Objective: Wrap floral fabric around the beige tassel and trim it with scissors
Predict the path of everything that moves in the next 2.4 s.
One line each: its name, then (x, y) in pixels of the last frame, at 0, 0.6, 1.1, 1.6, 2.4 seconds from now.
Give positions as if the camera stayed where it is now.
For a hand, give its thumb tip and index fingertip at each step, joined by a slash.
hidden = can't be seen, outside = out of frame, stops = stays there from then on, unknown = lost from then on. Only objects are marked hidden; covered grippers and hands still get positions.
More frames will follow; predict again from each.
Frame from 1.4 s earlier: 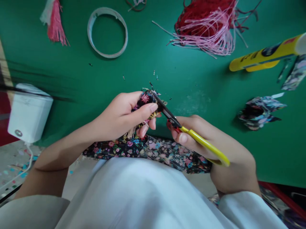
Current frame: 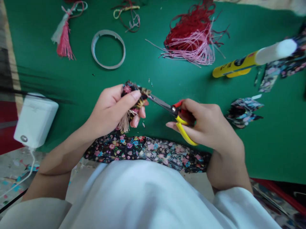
floral fabric piece with beige tassel: (131, 103) (133, 116) (135, 119) (133, 118) (134, 121)
scissors with red and yellow handles: (178, 114) (164, 107) stops
yellow glue stick: (251, 60) (251, 60) (249, 51) outside outside
yellow glue cap: (239, 73) (239, 73) (242, 60) (159, 10) (162, 24)
left hand: (144, 89)/(143, 105) (151, 102)/(147, 114) (154, 106)/(150, 115) (154, 105)/(148, 114) (152, 108)/(148, 119)
right hand: (165, 123)/(180, 119) (184, 105)/(195, 100) (227, 54)/(222, 52) (136, 16)/(150, 18) outside

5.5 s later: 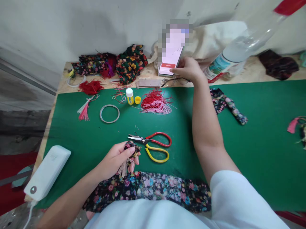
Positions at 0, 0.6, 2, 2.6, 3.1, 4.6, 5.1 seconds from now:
scissors with red and yellow handles: (150, 144) (150, 144) (152, 144) (159, 166) (157, 165) hidden (157, 166)
left hand: (137, 146)/(137, 155) (137, 146)/(136, 155) (138, 148)/(137, 156) (136, 149)/(137, 158) (140, 147)/(138, 160) (141, 147)/(140, 160) (143, 150)/(140, 164)

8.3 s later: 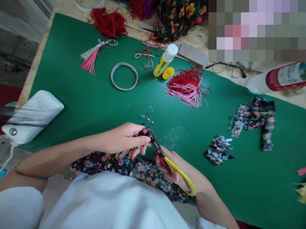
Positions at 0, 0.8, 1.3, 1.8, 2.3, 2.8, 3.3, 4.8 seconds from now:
right hand: (173, 179)/(160, 164) (172, 177)/(160, 165) (172, 176)/(161, 166) (173, 176)/(161, 168) (171, 177)/(161, 169) (169, 175)/(160, 168) (171, 173)/(157, 167) (163, 170)/(157, 165)

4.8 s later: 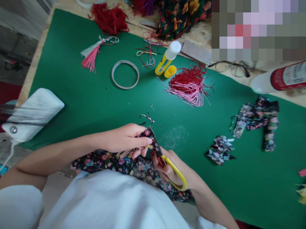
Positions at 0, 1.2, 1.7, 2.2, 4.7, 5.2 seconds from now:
floral fabric piece with beige tassel: (141, 142) (142, 137) (142, 136) (142, 138) (139, 148) (140, 148)
scissors with red and yellow handles: (163, 157) (165, 156) (164, 156) (169, 149) (167, 145) (166, 145)
left hand: (155, 141)/(145, 152) (157, 137)/(147, 146) (156, 136)/(147, 147) (158, 134)/(151, 138) unknown
right hand: (164, 170)/(157, 164) (173, 169)/(159, 163) (173, 171)/(157, 163) (174, 160)/(158, 151) (140, 151)/(154, 142) (142, 150)/(154, 142)

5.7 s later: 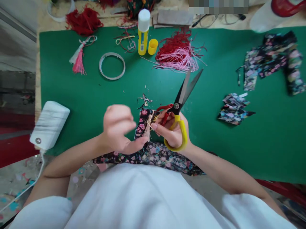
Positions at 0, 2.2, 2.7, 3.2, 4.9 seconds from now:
floral fabric piece with beige tassel: (147, 124) (133, 119) stops
scissors with red and yellow handles: (175, 114) hidden hidden (161, 132) (162, 135)

